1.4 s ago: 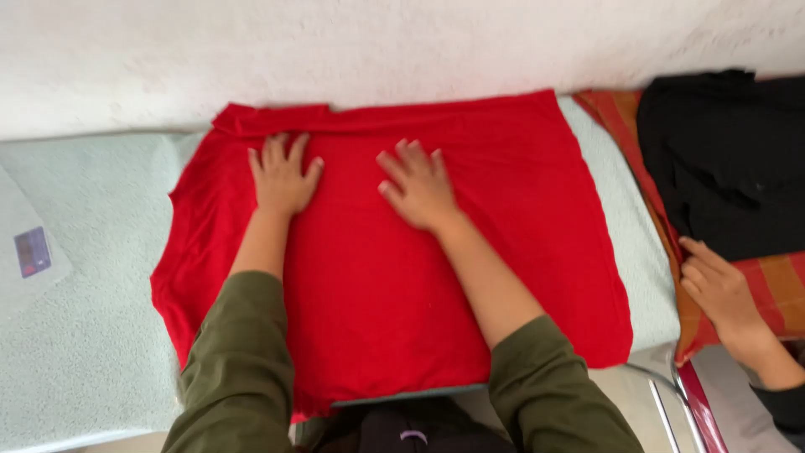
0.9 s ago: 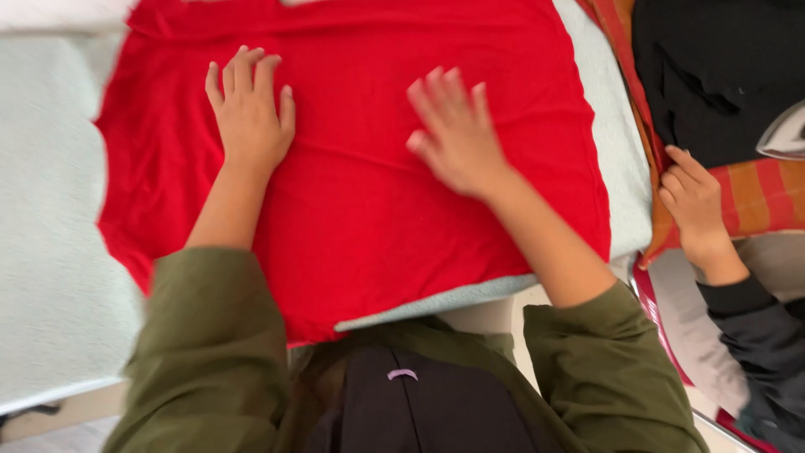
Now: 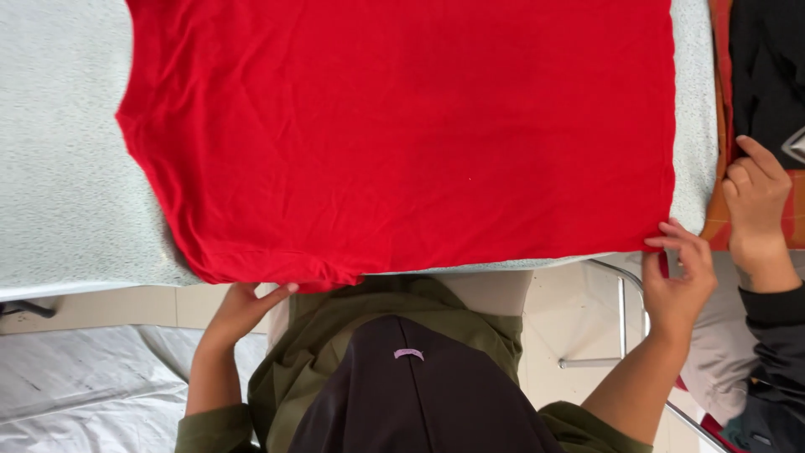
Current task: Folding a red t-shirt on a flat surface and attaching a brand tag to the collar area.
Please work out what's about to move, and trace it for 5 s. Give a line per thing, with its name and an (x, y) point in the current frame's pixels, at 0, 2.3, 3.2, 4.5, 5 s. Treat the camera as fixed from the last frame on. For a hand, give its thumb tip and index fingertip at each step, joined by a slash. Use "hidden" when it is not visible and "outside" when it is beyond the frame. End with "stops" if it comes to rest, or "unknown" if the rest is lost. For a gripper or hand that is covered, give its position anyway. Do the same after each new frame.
red t-shirt: (402, 120) (385, 70) (379, 77) (414, 90) (420, 85)
left hand: (294, 285)/(291, 266) (105, 218)/(98, 212) (364, 220)/(372, 171) (259, 183)/(235, 153) (175, 61)/(182, 44)
right hand: (655, 246)/(649, 242) (657, 174)/(658, 185) (579, 170)/(601, 132) (316, 11)/(317, 4) (294, 69)/(293, 56)

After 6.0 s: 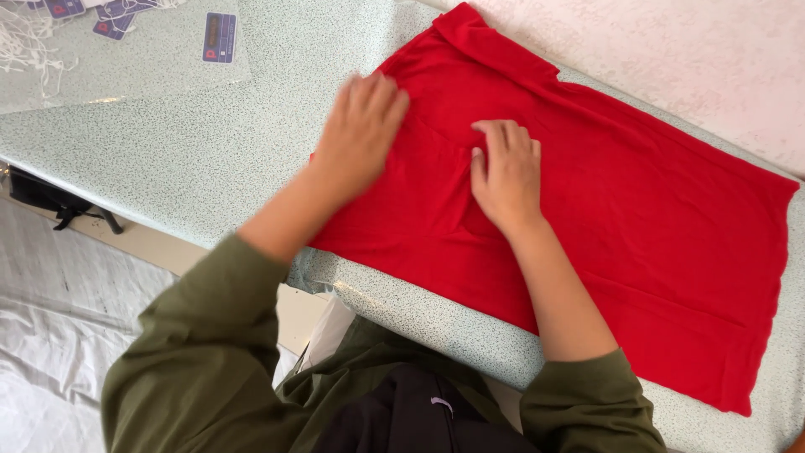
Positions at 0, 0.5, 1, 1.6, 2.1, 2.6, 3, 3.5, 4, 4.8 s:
red t-shirt: (553, 214) (538, 224) (538, 224) (538, 224) (538, 224) (538, 224) (538, 224) (556, 227) (524, 226) (550, 230)
left hand: (385, 130)/(403, 103) (341, 195)/(328, 147) (378, 312)/(420, 276) (427, 390)/(482, 339) (421, 304)/(439, 259) (407, 288)/(414, 241) (345, 257)/(338, 206) (360, 214)/(367, 202) (303, 147)/(344, 176) (323, 202)/(326, 172)
right hand: (475, 155)/(469, 130) (386, 195)/(385, 145) (464, 203)/(471, 161) (476, 212)/(478, 181) (448, 242)/(441, 204) (591, 343)/(615, 309) (690, 377)/(729, 361) (487, 168)/(493, 158) (402, 225)/(412, 235) (422, 265)/(419, 269)

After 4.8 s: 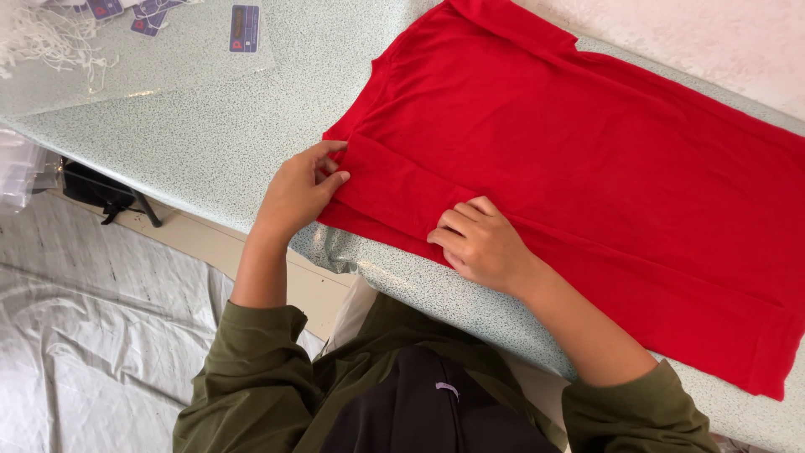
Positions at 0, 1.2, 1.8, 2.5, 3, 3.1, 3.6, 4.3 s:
red t-shirt: (572, 201) (538, 186) (538, 186) (542, 187) (573, 187) (565, 195) stops
left hand: (342, 177)/(344, 148) (467, 173)/(466, 144) (532, 34)/(539, 9) (485, 3)/outside (478, 8)/outside (453, 58)/(457, 47) (455, 81)/(431, 63) (426, 99)/(435, 65)
right hand: (440, 237)/(437, 240) (771, 177)/(794, 161) outside outside outside outside outside outside

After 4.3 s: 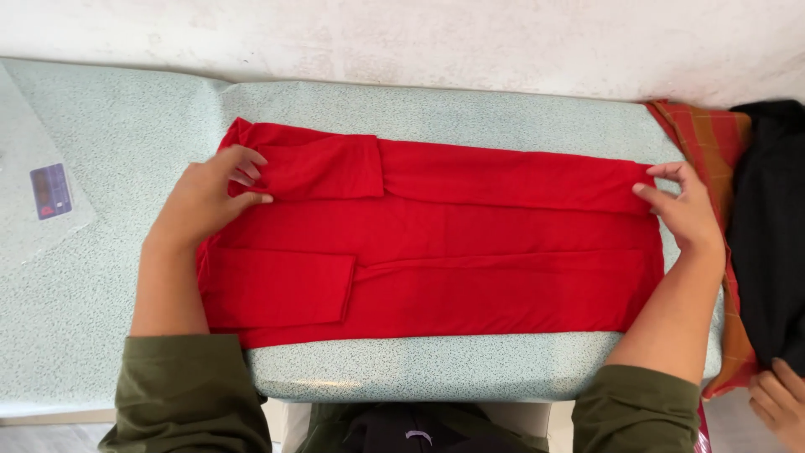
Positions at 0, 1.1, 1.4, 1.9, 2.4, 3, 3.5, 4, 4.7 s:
red t-shirt: (434, 239) (435, 239) (435, 242) (430, 247) (427, 245) (436, 238) (438, 238) (423, 237) (397, 248)
left hand: (267, 202)/(262, 170) (253, 172)/(247, 149) (252, 170)/(239, 147) (254, 133)/(238, 143) (257, 138)/(239, 110) (260, 129)/(255, 125) (229, 125)/(238, 112) (334, 182)/(330, 146) (243, 175)/(267, 168)
right hand: (638, 185)/(650, 175) (360, 164)/(367, 137) (416, 215)/(407, 204) (645, 189)/(647, 191) (630, 197)/(645, 207) (631, 167)/(652, 154) (633, 168)/(634, 165) (511, 177)/(526, 147) (378, 252)/(369, 249)

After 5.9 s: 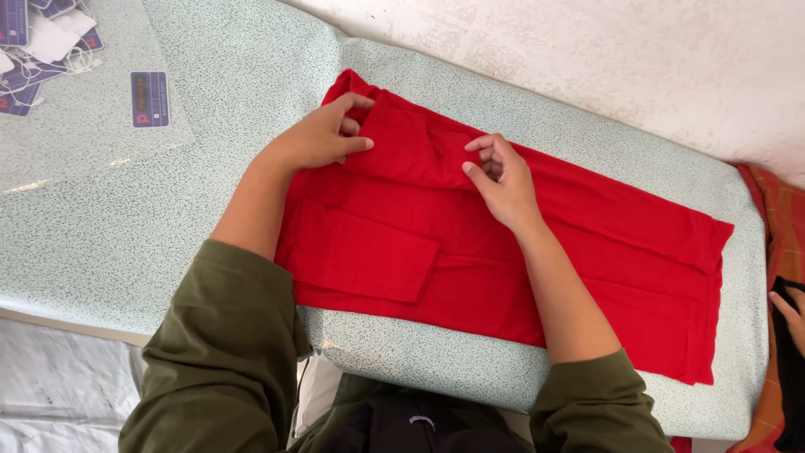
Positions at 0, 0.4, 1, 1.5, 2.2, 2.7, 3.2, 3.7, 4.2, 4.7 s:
red t-shirt: (503, 245) (494, 245) (487, 239) (487, 227) (480, 229) (496, 237) (496, 237) (496, 237) (496, 237) (484, 233)
left hand: (370, 141)/(369, 107) (310, 103)/(318, 99) (310, 107)/(344, 96) (323, 102)/(334, 75) (388, 166)/(387, 156) (411, 163)/(411, 122) (449, 276)/(468, 216) (477, 343)/(495, 295) (489, 349)/(502, 315) (462, 333)/(470, 334)
right hand: (470, 165)/(472, 147) (436, 172)/(437, 153) (380, 133)/(371, 115) (392, 210)/(384, 164) (689, 251)/(687, 245) (663, 238)/(676, 211) (554, 302)/(577, 259) (545, 343)/(570, 304) (658, 365)/(669, 336) (695, 380)/(703, 380)

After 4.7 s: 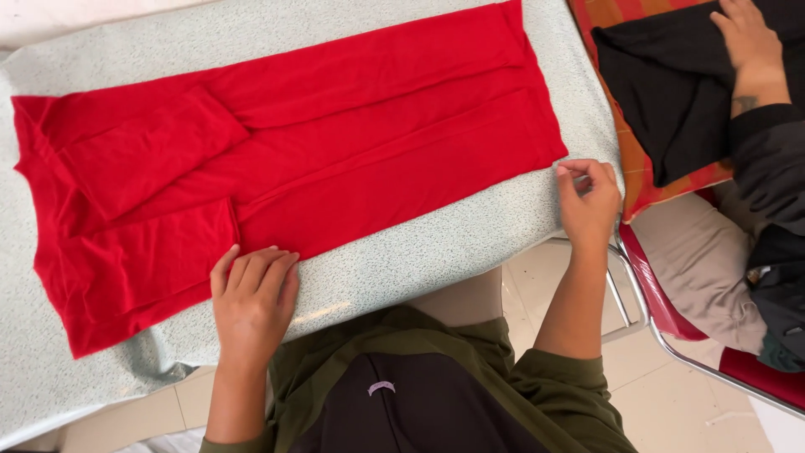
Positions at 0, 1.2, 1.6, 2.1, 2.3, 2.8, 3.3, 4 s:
red t-shirt: (302, 157) (318, 162) (336, 165) (340, 157) (341, 156) (319, 169) (331, 170) (218, 223)
left hand: (290, 263)/(295, 259) (126, 307)/(83, 321) (117, 331)/(102, 343) (139, 244)/(119, 232) (130, 242)/(119, 239) (227, 237)/(201, 192) (281, 229)/(252, 180) (202, 149)/(218, 107)
right hand: (557, 170)/(562, 166) (532, 156)/(557, 128) (571, 147)/(585, 126) (320, 194)/(305, 179) (272, 213)/(263, 199) (327, 219)/(312, 175) (518, 70)/(550, 63) (205, 133)/(218, 83)

